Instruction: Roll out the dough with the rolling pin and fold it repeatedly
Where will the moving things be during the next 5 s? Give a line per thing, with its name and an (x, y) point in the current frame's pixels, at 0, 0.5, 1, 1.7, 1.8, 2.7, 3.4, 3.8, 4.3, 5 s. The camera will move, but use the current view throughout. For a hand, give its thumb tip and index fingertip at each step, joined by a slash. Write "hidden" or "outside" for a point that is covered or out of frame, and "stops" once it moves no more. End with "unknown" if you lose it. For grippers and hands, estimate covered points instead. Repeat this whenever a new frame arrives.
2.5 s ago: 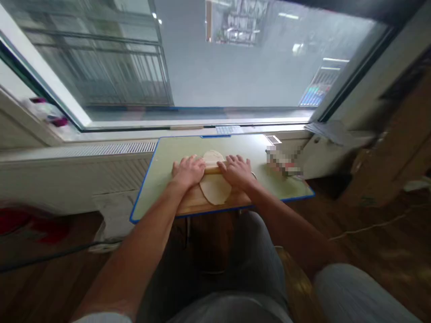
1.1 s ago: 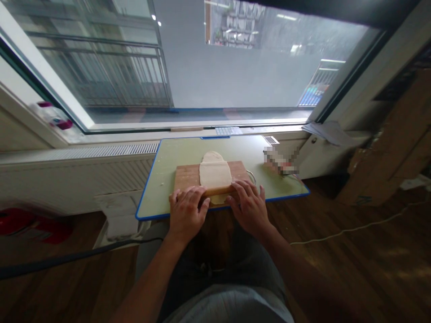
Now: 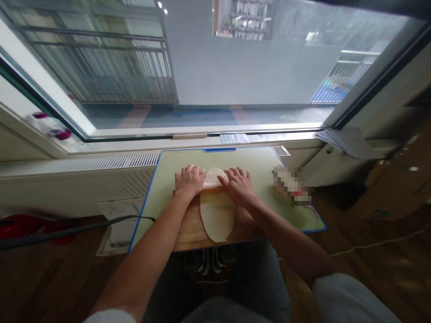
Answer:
wooden rolling pin: (213, 189) (211, 189) (232, 178) (250, 177) (249, 177) (256, 177) (256, 177) (256, 177) (252, 174) (248, 171)
flat oval sheet of dough: (217, 205) (217, 205) (217, 205) (218, 202) (218, 200) (219, 199) (209, 190) (213, 200) (215, 198) (214, 202)
right hand: (219, 176)/(223, 172) (221, 191)/(220, 185) (245, 187)/(245, 183) (253, 185)/(256, 184) (253, 184)/(256, 183) (221, 205)/(219, 200) (227, 217)/(222, 215) (235, 183)/(237, 183) (201, 169)/(199, 167) (253, 173)/(253, 171)

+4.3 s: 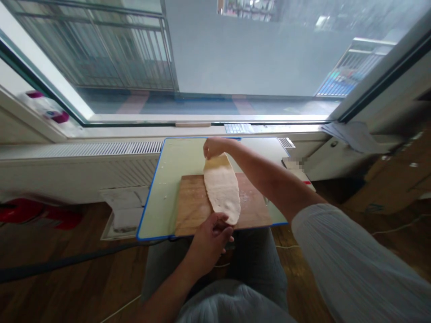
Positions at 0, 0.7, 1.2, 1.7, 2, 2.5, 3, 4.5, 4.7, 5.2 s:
wooden rolling pin: (262, 162) (256, 161) (210, 174) (220, 172) (220, 173) (221, 175) (221, 180) (221, 181) (221, 183) (222, 188)
left hand: (238, 227)/(229, 219) (224, 234)/(223, 232) (200, 166)/(198, 164) (204, 162)/(202, 156) (206, 159)/(203, 154) (208, 164)/(206, 158) (208, 167)/(206, 164) (208, 167)/(205, 160) (208, 169)/(205, 162) (207, 175)/(204, 168)
right hand: (206, 157)/(205, 156) (259, 163)/(259, 162) (229, 176)/(223, 171) (234, 161)/(235, 160) (234, 164)/(233, 157) (234, 165)/(236, 158) (236, 170)/(238, 164) (233, 168)/(238, 159) (235, 170)/(240, 161) (236, 175)/(242, 166)

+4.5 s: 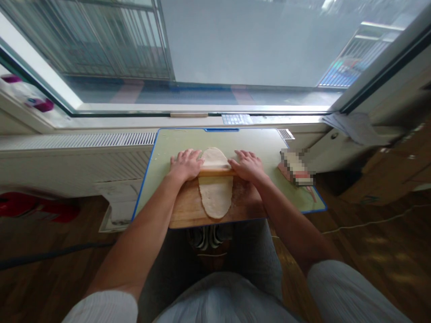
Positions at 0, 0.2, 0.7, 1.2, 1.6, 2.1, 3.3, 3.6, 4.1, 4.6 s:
wooden rolling pin: (216, 172) (216, 175) (216, 178) (217, 184) (217, 175) (216, 175) (217, 184) (217, 181) (216, 184) (216, 187)
left hand: (203, 158)/(201, 151) (203, 161)/(200, 153) (202, 167)/(200, 159) (201, 178)/(198, 166) (207, 161)/(199, 150) (206, 156)/(199, 150) (207, 170)/(200, 158) (205, 156)/(198, 150) (206, 162)/(200, 156) (206, 166)/(201, 160)
right hand: (230, 159)/(235, 150) (231, 161)/(237, 152) (233, 167)/(239, 157) (234, 176)/(240, 166) (226, 160)/(234, 150) (228, 159)/(236, 149) (230, 173)/(238, 159) (231, 158)/(240, 151) (230, 165)/(239, 156) (230, 169)/(239, 158)

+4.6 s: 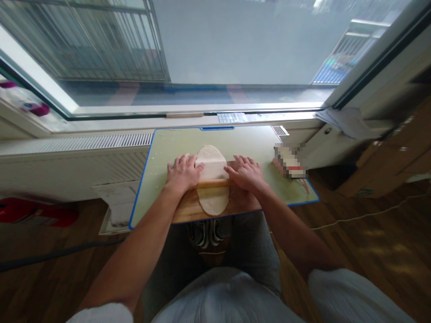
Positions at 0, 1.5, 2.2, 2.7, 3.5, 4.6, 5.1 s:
wooden rolling pin: (213, 183) (217, 200) (214, 183) (213, 174) (216, 197) (213, 188) (212, 173)
left hand: (202, 163)/(197, 157) (204, 196)/(199, 180) (202, 165)/(198, 159) (200, 151)/(196, 150) (205, 194)/(201, 180) (205, 177)/(198, 165) (200, 152)/(195, 151)
right hand: (226, 166)/(235, 155) (233, 196)/(240, 179) (224, 166)/(233, 156) (225, 152)/(233, 146) (229, 191)/(233, 178) (223, 177)/(229, 166) (219, 151)/(227, 150)

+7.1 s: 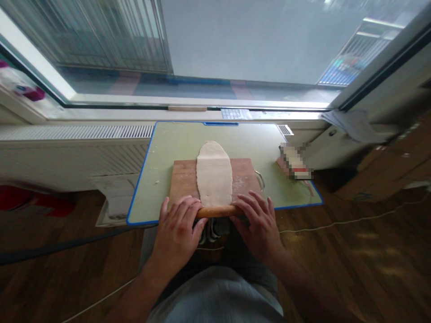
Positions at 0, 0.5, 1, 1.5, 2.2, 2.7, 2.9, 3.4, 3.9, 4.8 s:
wooden rolling pin: (218, 211) (217, 203) (215, 191) (216, 189) (215, 188) (214, 174) (213, 170) (214, 165) (214, 177) (214, 173)
left hand: (201, 218)/(205, 207) (209, 200)/(205, 180) (208, 178)/(202, 166) (207, 176)/(201, 165) (208, 190)/(201, 173) (206, 161)/(200, 153) (206, 153)/(201, 147) (206, 145)/(202, 145) (208, 167)/(202, 158) (207, 172)/(202, 159)
right hand: (234, 216)/(231, 205) (229, 197)/(231, 182) (225, 175)/(230, 165) (228, 175)/(231, 165) (227, 187)/(229, 173) (223, 162)/(227, 152) (220, 154)/(225, 146) (220, 146)/(226, 142) (221, 168)/(228, 158) (219, 166)/(226, 156)

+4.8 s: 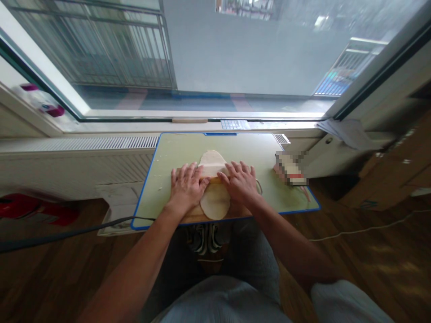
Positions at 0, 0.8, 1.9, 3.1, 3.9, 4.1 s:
wooden rolling pin: (214, 180) (214, 169) (214, 183) (213, 168) (213, 175) (213, 179)
left hand: (207, 178)/(203, 167) (208, 157)/(204, 156) (207, 192)/(205, 176) (206, 155)/(203, 155) (204, 168)/(203, 164) (204, 176)/(203, 170)
right hand: (219, 173)/(226, 164) (219, 151)/(225, 150) (223, 182)/(228, 171) (219, 155)/(224, 153) (221, 168)/(228, 162) (223, 176)/(228, 166)

